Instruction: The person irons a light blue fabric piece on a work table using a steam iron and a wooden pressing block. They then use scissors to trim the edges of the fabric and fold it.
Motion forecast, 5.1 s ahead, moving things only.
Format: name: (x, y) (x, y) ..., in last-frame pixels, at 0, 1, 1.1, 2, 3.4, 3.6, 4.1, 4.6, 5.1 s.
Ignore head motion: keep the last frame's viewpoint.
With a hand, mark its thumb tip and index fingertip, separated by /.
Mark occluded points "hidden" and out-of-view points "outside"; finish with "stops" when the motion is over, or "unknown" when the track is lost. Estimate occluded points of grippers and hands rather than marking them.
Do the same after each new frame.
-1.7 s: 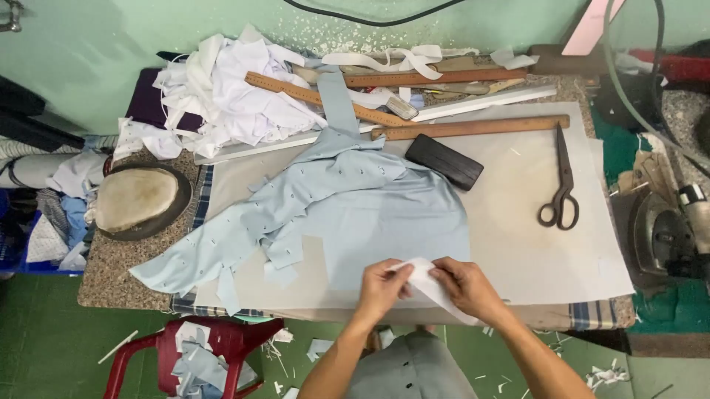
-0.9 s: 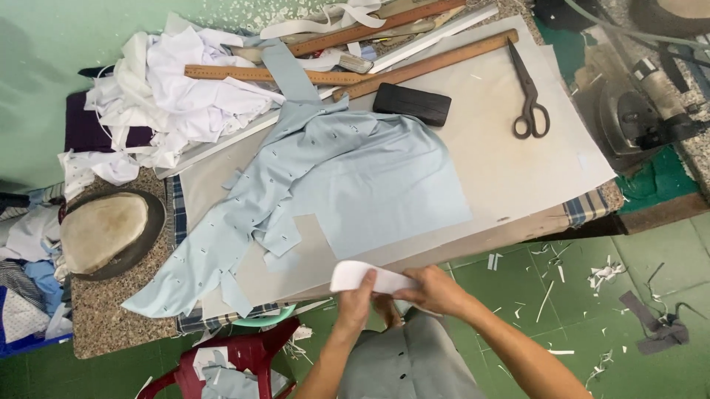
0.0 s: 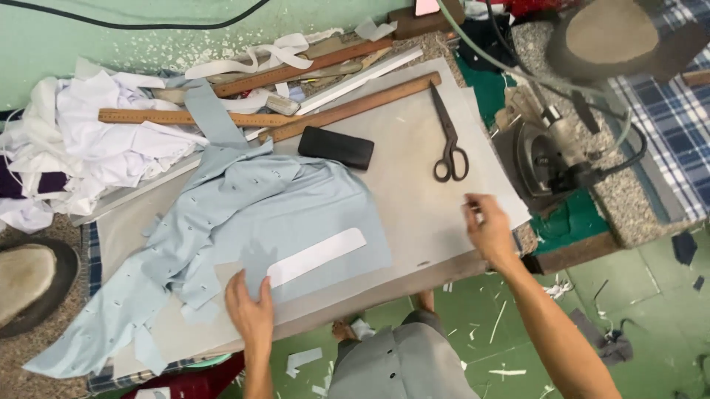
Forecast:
steam iron: (546, 157) (499, 220) (472, 230) (444, 220) (405, 228) (360, 244) (356, 251) (365, 247) (367, 249)
left hand: (266, 280)/(242, 271) (295, 307)/(308, 300) (303, 293)/(291, 291) (344, 275)/(320, 255) (336, 292)/(309, 272) (335, 291)/(309, 273) (307, 295)/(278, 285) (357, 166)/(361, 142) (373, 160)/(382, 149)
right hand: (466, 207)/(467, 198) (489, 206)/(505, 196) (463, 216)/(479, 205) (434, 211)/(454, 195) (406, 228)/(404, 198) (359, 256)/(354, 232) (350, 272)/(352, 252) (339, 276)/(351, 256) (337, 275)/(346, 257)

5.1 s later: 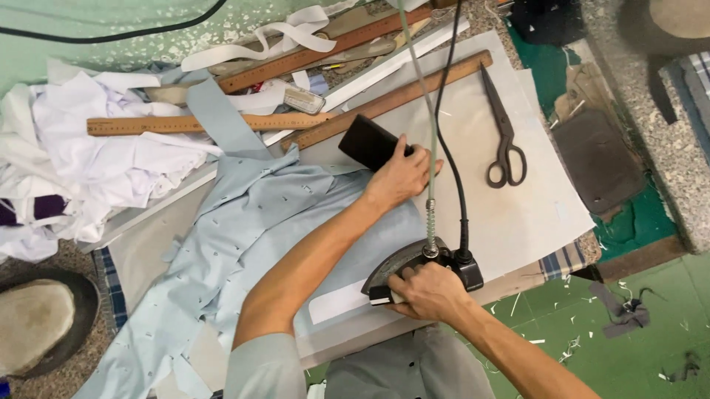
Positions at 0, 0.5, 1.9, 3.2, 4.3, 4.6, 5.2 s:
steam iron: (419, 274) (410, 281) (399, 283) (317, 314) (348, 308) (329, 317) (307, 329)
dark wooden pressing block: (383, 150) (188, 314) (173, 334) (176, 336) (442, 270) (428, 271) (409, 290)
left hand: (423, 171)/(435, 159) (224, 298)/(194, 270) (354, 327)/(323, 312) (207, 323)/(171, 316) (465, 262)/(447, 246) (448, 268)/(435, 247) (453, 286)/(423, 256)
right hand: (390, 307)/(398, 285) (401, 311)/(394, 283) (396, 305)/(395, 273) (314, 337)/(311, 309) (329, 330)/(332, 303) (313, 337)/(315, 310) (286, 344)/(289, 318)

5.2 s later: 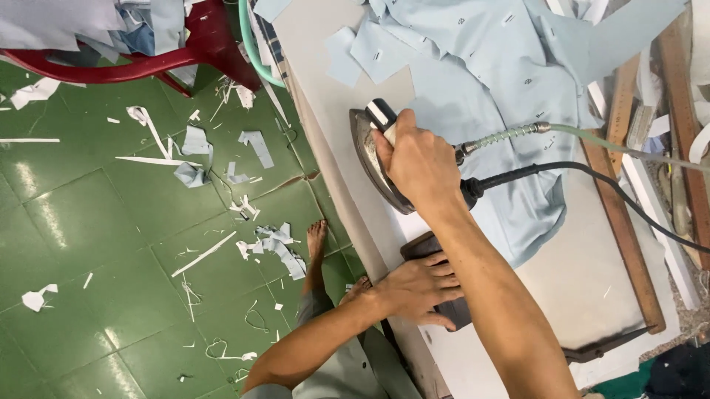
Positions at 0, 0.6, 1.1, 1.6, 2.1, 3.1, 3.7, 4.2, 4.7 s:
steam iron: (395, 161) (413, 191) (400, 173) (390, 155) (405, 184) (390, 154) (397, 166) (406, 190) (389, 155)
dark wooden pressing block: (439, 280) (443, 289) (439, 286) (439, 279) (438, 286) (439, 278) (438, 280) (434, 283) (424, 260)
left hand: (454, 332)/(475, 292) (470, 320)/(468, 297) (463, 315)/(468, 291) (460, 306)/(470, 285) (459, 310)/(462, 291) (459, 311)/(471, 285) (429, 312)/(469, 288) (432, 317)/(462, 290) (442, 284)/(443, 269)
right hand: (376, 134)/(406, 136) (390, 170)/(415, 165) (377, 151)/(408, 148) (371, 128)/(399, 128) (380, 162)/(408, 162) (369, 128)/(397, 131) (375, 140)/(400, 128) (385, 165)/(411, 165) (365, 133)/(398, 134)

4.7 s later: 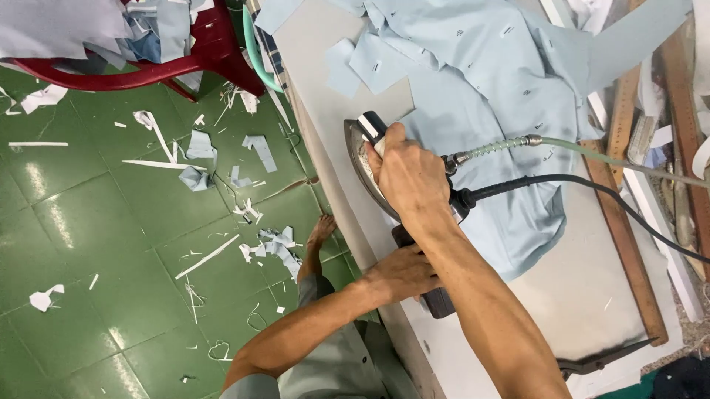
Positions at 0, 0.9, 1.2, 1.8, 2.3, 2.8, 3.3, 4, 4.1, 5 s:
steam iron: (388, 168) (377, 145) (375, 141) (368, 131) (361, 113) (417, 67) (462, 247) (438, 281) (442, 288) (456, 295)
dark wooden pressing block: (424, 272) (426, 264) (425, 262) (425, 260) (424, 265) (405, 203) (378, 119) (369, 112) (369, 112) (360, 97)
left hand: (442, 295)/(443, 281) (434, 315)/(452, 273) (433, 315)/(449, 274) (429, 312)/(454, 271) (421, 294)/(453, 274) (406, 220)/(428, 210) (371, 152)/(397, 117) outside outside (378, 134)/(373, 75)
right hand: (364, 147)/(397, 147) (355, 122)/(385, 121) (351, 115)/(381, 116) (347, 106)/(376, 107) (332, 85)/(361, 88) (382, 71)/(418, 54) (441, 242)/(472, 233) (421, 265)/(444, 267) (426, 268)/(451, 272) (422, 284)/(454, 279)

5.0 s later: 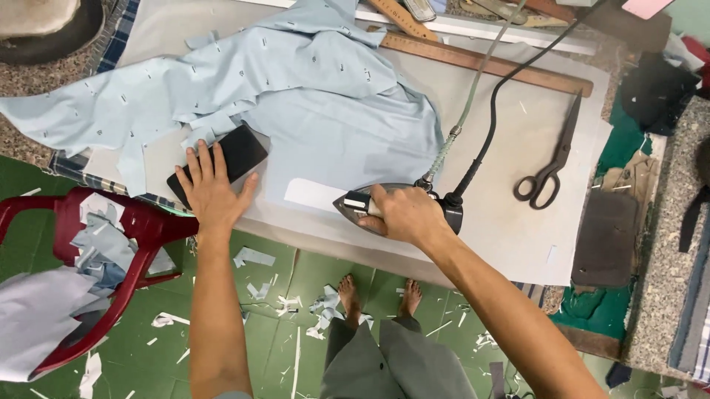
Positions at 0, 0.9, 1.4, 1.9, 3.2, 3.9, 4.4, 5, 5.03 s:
steam iron: (390, 211) (387, 213) (390, 210) (388, 213) (429, 235) (503, 249) (528, 234) (511, 235) (507, 235)
dark wooden pressing block: (219, 166) (216, 167) (253, 180) (281, 186) (271, 184) (394, 216) (421, 226) (345, 197) (330, 193)
left hand: (256, 173)/(217, 146) (255, 176)/(220, 147) (271, 202)/(269, 162) (287, 208)/(305, 170) (271, 205)/(288, 166) (382, 236)/(409, 202) (410, 245)/(436, 213) (334, 210)/(359, 181) (322, 208)/(346, 177)
right hand: (362, 227)/(382, 202) (363, 225)/(383, 203) (367, 218)/(376, 198) (365, 224)/(380, 204) (402, 228)/(419, 220) (482, 232)/(500, 233) (530, 277)/(554, 236) (505, 230)/(521, 212) (503, 229)/(519, 211)

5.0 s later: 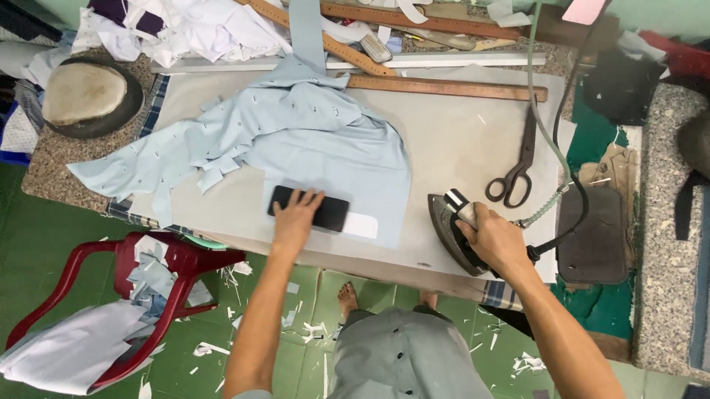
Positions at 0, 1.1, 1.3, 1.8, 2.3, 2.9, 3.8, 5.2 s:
steam iron: (467, 232) (453, 222) (453, 223) (459, 220) (319, 215) (313, 215) (291, 212) (286, 210)
dark wooden pressing block: (308, 208) (297, 203) (267, 199) (379, 256) (418, 248) (407, 236) (406, 234) (381, 228)
left hand: (304, 222)/(323, 195) (298, 223)/(307, 187) (271, 217)/(278, 182) (393, 276)/(392, 241) (425, 260)/(435, 238) (432, 260)/(427, 222) (427, 261)/(420, 220) (405, 247)/(399, 215)
right hand: (460, 226)/(477, 209) (456, 225)/(469, 207) (467, 264)/(477, 226) (441, 210)/(455, 189) (294, 218)/(301, 202) (288, 223)/(304, 204) (268, 215)/(285, 197) (259, 216)/(268, 197)

